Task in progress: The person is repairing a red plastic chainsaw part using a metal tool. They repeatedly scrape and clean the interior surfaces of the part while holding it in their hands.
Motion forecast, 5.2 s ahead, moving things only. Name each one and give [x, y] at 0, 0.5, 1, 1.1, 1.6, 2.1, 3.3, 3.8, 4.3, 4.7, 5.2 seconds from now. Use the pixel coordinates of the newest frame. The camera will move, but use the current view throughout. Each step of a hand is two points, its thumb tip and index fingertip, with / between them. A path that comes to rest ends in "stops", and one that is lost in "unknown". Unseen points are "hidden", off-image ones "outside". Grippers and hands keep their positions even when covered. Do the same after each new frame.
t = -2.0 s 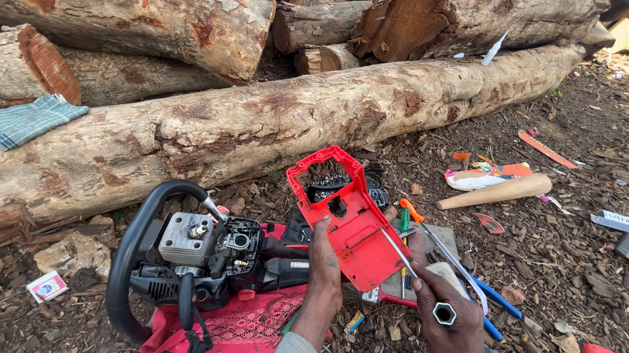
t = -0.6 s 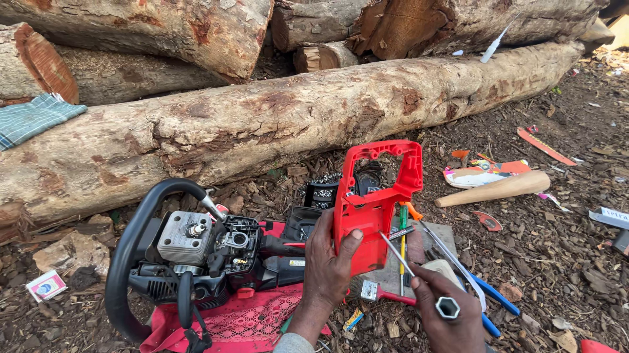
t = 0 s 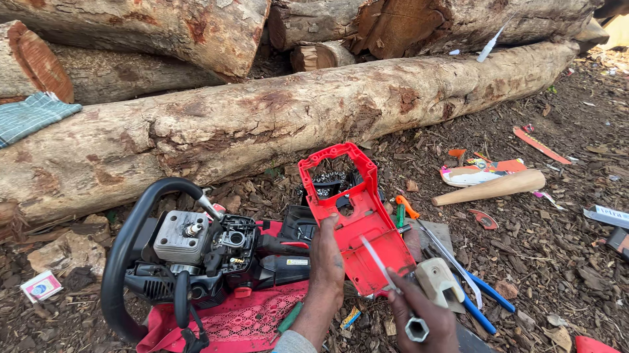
red plastic chainsaw cover: [356, 218] [348, 222] [348, 211] [356, 206] [390, 219] [391, 225] [396, 259] [397, 258] [394, 253] [404, 256] [376, 229]
metal socket wrench screwdriver (scrench): [391, 284] [370, 287] [398, 282] [409, 279] [395, 293] [395, 289] [400, 291] [389, 294] [386, 294] [391, 297] [379, 289]
left hand: [329, 216]/[345, 215] [320, 217]/[342, 216] [323, 213]/[333, 206] [328, 211]/[340, 204] [360, 231]/[359, 214] [361, 233]/[361, 219] [371, 239]/[371, 229] [361, 235]/[365, 238] [360, 233]/[362, 231] [367, 239]/[368, 234] [327, 218]/[333, 215]
right hand: [392, 294]/[391, 271] [380, 302]/[375, 277] [399, 293]/[394, 274] [413, 287]/[404, 276] [396, 298]/[386, 288] [400, 295]/[393, 282] [404, 302]/[405, 287] [397, 307]/[394, 292] [395, 310]/[391, 294] [397, 310]/[394, 296] [386, 307]/[383, 285]

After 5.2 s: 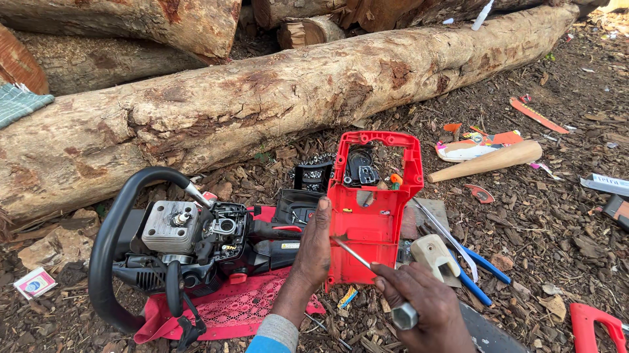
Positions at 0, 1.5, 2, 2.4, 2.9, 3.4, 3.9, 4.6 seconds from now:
red plastic chainsaw cover: [371, 209] [402, 236] [403, 229] [397, 215] [414, 230] [392, 208] [403, 221] [389, 207]
metal socket wrench screwdriver (scrench): [374, 269] [391, 277] [380, 280] [378, 279] [387, 274] [370, 273] [387, 270] [386, 266]
left hand: [320, 201]/[327, 197] [352, 218]/[368, 212] [361, 221]/[365, 211] [356, 218]/[362, 205] [372, 234]/[372, 215] [357, 217]/[353, 198] [362, 230]/[361, 205] [349, 224]/[351, 195]
right hand: [381, 286]/[377, 264] [405, 290]/[399, 276] [388, 295]/[387, 281] [388, 297]/[385, 281] [395, 290]/[391, 274] [374, 288]/[371, 269] [392, 286]/[389, 273] [393, 278]/[385, 259]

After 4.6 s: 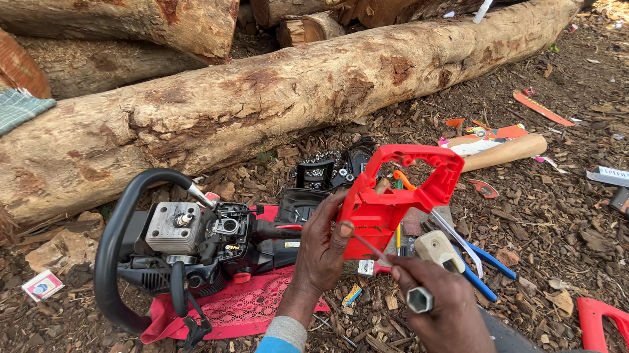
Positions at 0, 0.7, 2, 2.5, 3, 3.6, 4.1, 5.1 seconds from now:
red plastic chainsaw cover: [391, 204] [390, 202] [372, 220] [367, 203] [380, 242] [335, 217] [338, 221] [341, 231]
metal socket wrench screwdriver (scrench): [389, 263] [390, 264] [441, 250] [439, 236] [448, 227] [431, 226] [391, 231] [403, 239]
left hand: [351, 222]/[353, 193] [352, 220]/[353, 202] [354, 211]/[354, 194] [339, 209]/[335, 188] [376, 268]/[366, 245] [331, 236]/[325, 217] [327, 246]/[319, 226] [335, 256]/[331, 243]
right hand: [397, 275]/[388, 256] [396, 279]/[388, 257] [429, 258]/[410, 265] [426, 249]/[414, 253] [447, 232]/[437, 231] [436, 242]/[429, 231] [393, 240]/[389, 225] [406, 241]/[401, 244]

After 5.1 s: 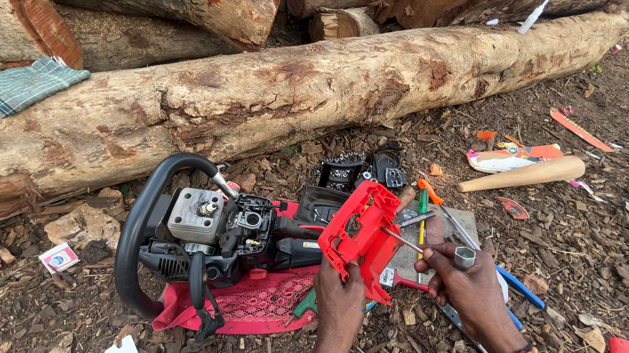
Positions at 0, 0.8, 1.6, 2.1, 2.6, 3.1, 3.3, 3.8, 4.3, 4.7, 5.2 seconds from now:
red plastic chainsaw cover: [362, 237] [355, 228] [349, 220] [353, 229] [351, 223] [372, 219] [377, 217] [383, 220] stops
metal socket wrench screwdriver (scrench): [425, 252] [387, 283] [382, 268] [390, 275] [381, 265] [410, 247] [400, 255] [384, 276] [384, 274] [397, 265] [393, 277]
left hand: [353, 262]/[349, 247] [346, 252]/[343, 239] [347, 247]/[337, 226] [351, 251]/[344, 239] [348, 249]/[340, 232] [354, 251]/[348, 233] [353, 245]/[345, 223] [353, 246]/[347, 225] [349, 246]/[345, 222] [348, 247]/[345, 223] [355, 244]/[351, 224]
right hand: [428, 255]/[422, 257] [394, 292]/[387, 276] [389, 296]/[385, 265] [388, 286]/[383, 267] [388, 305]/[384, 258] [413, 270]/[409, 243] [417, 296]/[399, 250] [408, 315]/[383, 263] [409, 315]/[383, 261] [400, 286]/[393, 261] [399, 279]/[392, 270]

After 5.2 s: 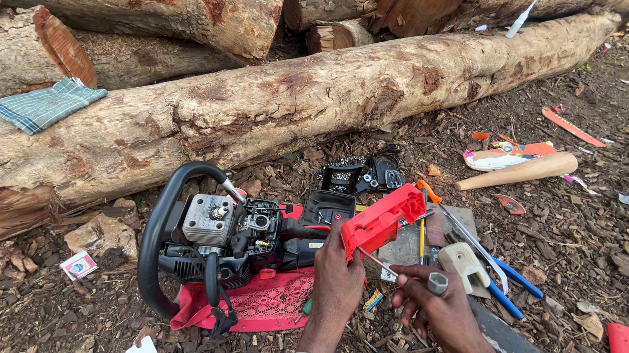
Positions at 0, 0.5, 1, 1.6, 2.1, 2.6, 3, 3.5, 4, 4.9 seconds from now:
red plastic chainsaw cover: [382, 222] [382, 223] [382, 222] [381, 220] [377, 223] [358, 225] [355, 220] [350, 216] [353, 222] [353, 215]
metal socket wrench screwdriver (scrench): [396, 274] [405, 272] [410, 267] [410, 267] [409, 266] [400, 274] [393, 270] [389, 258] [396, 250] [391, 264]
left hand: [357, 242]/[354, 223] [359, 248]/[355, 230] [360, 246]/[354, 229] [359, 247]/[353, 229] [357, 248]/[351, 226] [351, 243]/[339, 224] [349, 242]/[338, 223] [344, 244]/[337, 225] [349, 249]/[340, 226] [345, 242]/[341, 226]
right hand: [402, 276]/[394, 267] [409, 270]/[401, 262] [412, 270]/[405, 263] [412, 270]/[404, 263] [413, 270]/[404, 264] [407, 274]/[400, 267] [397, 285]/[392, 267] [406, 292]/[390, 253] [418, 297]/[396, 246] [413, 301]/[392, 258]

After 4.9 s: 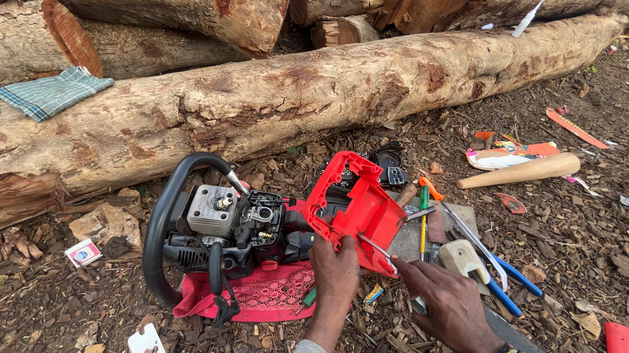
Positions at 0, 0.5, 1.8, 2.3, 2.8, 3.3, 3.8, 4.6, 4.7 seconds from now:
red plastic chainsaw cover: [355, 210] [358, 210] [368, 234] [362, 234] [358, 234] stops
metal socket wrench screwdriver (scrench): [392, 259] [388, 259] [409, 262] [401, 265] [398, 267] [394, 271] [404, 267] [398, 268] [398, 270]
left hand: [346, 236]/[342, 220] [350, 236]/[348, 227] [380, 255]/[359, 241] [372, 255]/[353, 243] [368, 255]/[353, 244] [365, 255]/[355, 245] [365, 255]/[355, 243] [360, 251]/[352, 239] [359, 252]/[348, 239]
right hand: [413, 296]/[393, 253] [407, 317]/[389, 253] [410, 263]/[404, 251] [402, 267]/[394, 257] [400, 269]/[393, 260] [396, 273]/[389, 265] [407, 269]/[398, 261] [400, 274]/[392, 268] [399, 275]/[391, 269]

